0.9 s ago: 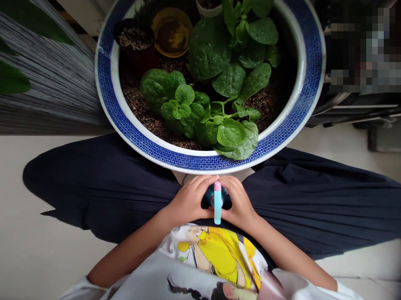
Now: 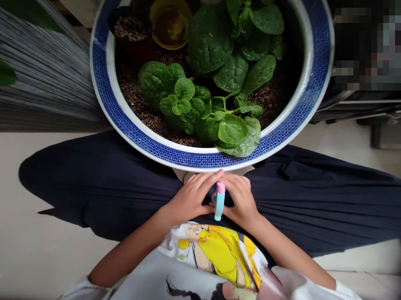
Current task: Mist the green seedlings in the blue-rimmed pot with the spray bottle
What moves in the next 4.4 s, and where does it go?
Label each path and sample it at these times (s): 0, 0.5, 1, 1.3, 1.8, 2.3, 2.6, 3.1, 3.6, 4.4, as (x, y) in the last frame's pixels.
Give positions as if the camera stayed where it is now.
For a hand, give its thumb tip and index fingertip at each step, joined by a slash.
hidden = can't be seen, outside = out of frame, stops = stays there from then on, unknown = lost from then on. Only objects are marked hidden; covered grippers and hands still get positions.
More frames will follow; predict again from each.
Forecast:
left hand: (219, 206)/(224, 171) (218, 204)/(219, 182) (217, 205)/(222, 177) (220, 204)/(224, 178) (220, 203)/(220, 177) (217, 203)/(221, 177) (216, 204)/(219, 180) (217, 206)/(226, 177) (219, 207)/(226, 174) (219, 206)/(226, 182)

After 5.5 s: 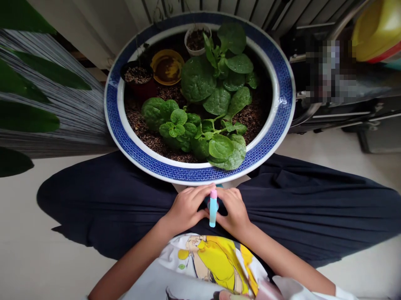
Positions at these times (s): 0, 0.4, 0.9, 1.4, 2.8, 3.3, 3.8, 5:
blue spray bottle with pink nozzle: (214, 207) (213, 207) (214, 208) (215, 207) (215, 211) (225, 206) (219, 205) (218, 199)
left hand: (210, 208)/(217, 187) (211, 209)/(219, 182) (208, 208)/(216, 191) (214, 210)/(219, 185) (216, 223)/(220, 188) (219, 220)/(220, 189) (211, 208)/(216, 197) (218, 214)/(217, 195)
right hand: (213, 205)/(210, 193) (212, 206)/(210, 187) (213, 207)/(209, 194) (212, 208)/(211, 189) (209, 213)/(212, 195) (218, 201)/(229, 175) (213, 200)/(213, 198) (204, 192)/(206, 179)

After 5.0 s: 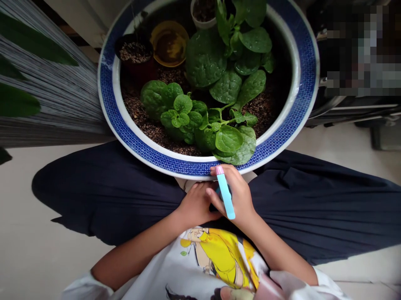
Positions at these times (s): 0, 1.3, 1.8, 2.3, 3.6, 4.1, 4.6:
blue spray bottle with pink nozzle: (222, 195) (223, 204) (241, 198) hidden (221, 209) (241, 195) (258, 190)
left hand: (221, 209)/(221, 189) (220, 206)/(221, 190) (222, 216)/(224, 180) (222, 205)/(228, 183) unknown
right hand: (209, 189)/(211, 174) (212, 202)/(209, 197) (250, 186)/(246, 177) unknown

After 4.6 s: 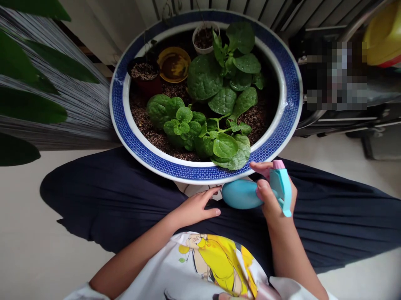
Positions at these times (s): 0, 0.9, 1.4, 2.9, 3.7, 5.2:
blue spray bottle with pink nozzle: (252, 193) (217, 210) stops
left hand: (220, 214)/(223, 188) (208, 194)/(211, 195) (206, 204)/(213, 188) (217, 226)/(219, 192) (217, 226)/(218, 180) (219, 226)/(219, 191)
right hand: (258, 178)/(258, 167) (207, 209)/(211, 192) (210, 206)/(209, 185) (208, 206)/(211, 198) (204, 205)/(207, 188) (206, 205)/(210, 197)

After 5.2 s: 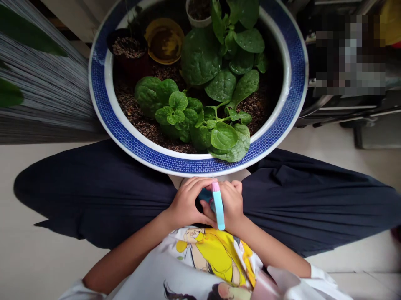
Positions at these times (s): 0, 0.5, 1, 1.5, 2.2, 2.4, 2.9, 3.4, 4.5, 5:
left hand: (218, 219)/(217, 184) (219, 221)/(219, 180) (219, 221)/(216, 183) (218, 219)/(218, 181) (219, 224)/(220, 176) (220, 222)/(221, 177) (224, 228)/(221, 178) (223, 228)/(222, 182) (223, 221)/(221, 181) (223, 221)/(219, 178)
right hand: (204, 199)/(208, 190) (204, 199)/(206, 186) (207, 194)/(208, 189) (206, 194)/(207, 185) (203, 198)/(208, 183) (204, 196)/(210, 185) (207, 195)/(209, 185) (209, 196)/(210, 186) (204, 197)/(210, 188) (202, 198)/(206, 182)

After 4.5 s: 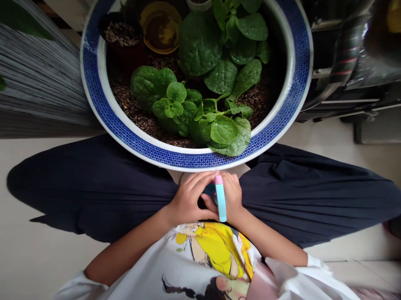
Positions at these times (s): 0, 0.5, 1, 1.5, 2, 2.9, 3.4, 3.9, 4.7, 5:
left hand: (223, 215)/(221, 175) (222, 215)/(219, 172) (223, 215)/(220, 174) (223, 220)/(221, 171) (223, 221)/(220, 173) (224, 224)/(222, 173) (226, 225)/(224, 174) (225, 227)/(223, 175) (225, 226)/(223, 171) (224, 224)/(221, 170)
right hand: (204, 192)/(209, 182) (201, 193)/(205, 177) (205, 189)/(208, 180) (206, 189)/(207, 178) (206, 190)/(207, 184) (208, 190)/(208, 186) (205, 193)/(205, 184) (212, 192)/(210, 190) stops

